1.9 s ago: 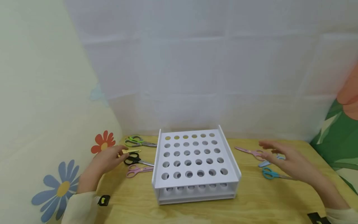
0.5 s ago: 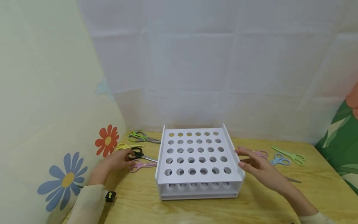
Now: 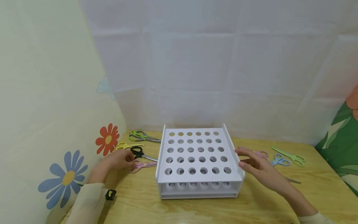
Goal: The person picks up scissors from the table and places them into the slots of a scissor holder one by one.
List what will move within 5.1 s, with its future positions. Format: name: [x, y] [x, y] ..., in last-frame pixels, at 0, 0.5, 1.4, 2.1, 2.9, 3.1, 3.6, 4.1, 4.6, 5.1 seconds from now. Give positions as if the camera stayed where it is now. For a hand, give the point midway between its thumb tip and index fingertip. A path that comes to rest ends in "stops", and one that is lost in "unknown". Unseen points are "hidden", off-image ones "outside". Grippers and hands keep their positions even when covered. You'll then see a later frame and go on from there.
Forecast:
small pink scissors: [143, 166] [142, 166] [143, 166] [146, 162] [147, 157] [148, 156] [149, 156] [149, 156] [148, 155] [147, 152]
left hand: [129, 164] [129, 166] [132, 162] [133, 155] [138, 145] [140, 146] [144, 147] [144, 146] [143, 145] [143, 143]

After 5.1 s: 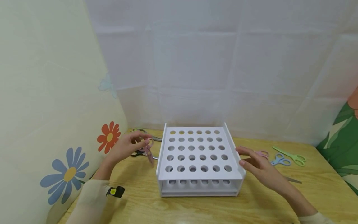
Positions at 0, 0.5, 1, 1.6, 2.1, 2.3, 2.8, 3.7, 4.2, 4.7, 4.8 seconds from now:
small pink scissors: [148, 150] [145, 143] [141, 138] [154, 138] [163, 145] [163, 145] [166, 150] [171, 155] stops
left hand: [144, 141] [140, 134] [131, 127] [142, 128] [156, 136] [157, 137] [162, 144] [169, 153] stops

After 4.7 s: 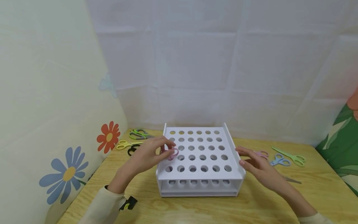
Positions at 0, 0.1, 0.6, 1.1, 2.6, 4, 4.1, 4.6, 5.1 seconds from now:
black-handled scissors: [133, 150] [133, 150] [133, 150] [133, 150] [143, 153] stops
left hand: [168, 151] [168, 150] [157, 141] [146, 135] [131, 147] [130, 154] [130, 154] [131, 154] [128, 154]

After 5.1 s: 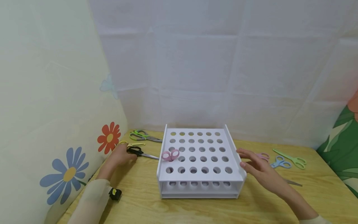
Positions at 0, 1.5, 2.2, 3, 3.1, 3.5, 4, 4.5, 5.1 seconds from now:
black-handled scissors: [142, 153] [145, 148] [145, 143] [143, 142] [143, 141] [142, 140] [142, 134] [141, 126] [147, 125]
left hand: [128, 154] [131, 139] [133, 135] [134, 132] [134, 132] [133, 130] [133, 125] [126, 117] [128, 117]

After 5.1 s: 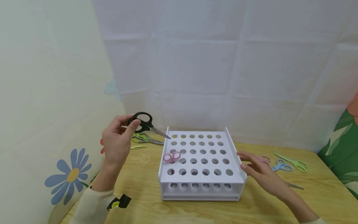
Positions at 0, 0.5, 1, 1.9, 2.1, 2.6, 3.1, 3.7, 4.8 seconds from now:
black-handled scissors: [149, 127] [161, 133] [169, 141] [180, 153] [181, 156] stops
left hand: [131, 119] [143, 126] [155, 133] [171, 148] [174, 151] [175, 151] [177, 152] [174, 147] [150, 131]

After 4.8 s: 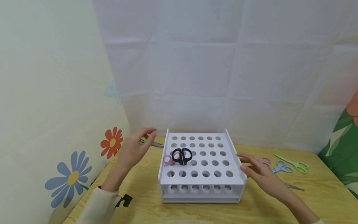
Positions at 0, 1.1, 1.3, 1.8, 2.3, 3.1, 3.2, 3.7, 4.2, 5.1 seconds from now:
yellow scissors: [130, 150] [130, 150] [130, 150] [130, 150] [134, 150] [133, 162] stops
left hand: [150, 133] [134, 145] [131, 149] [130, 152] [129, 154] [131, 153] [129, 151] [123, 157] [126, 159] [129, 155]

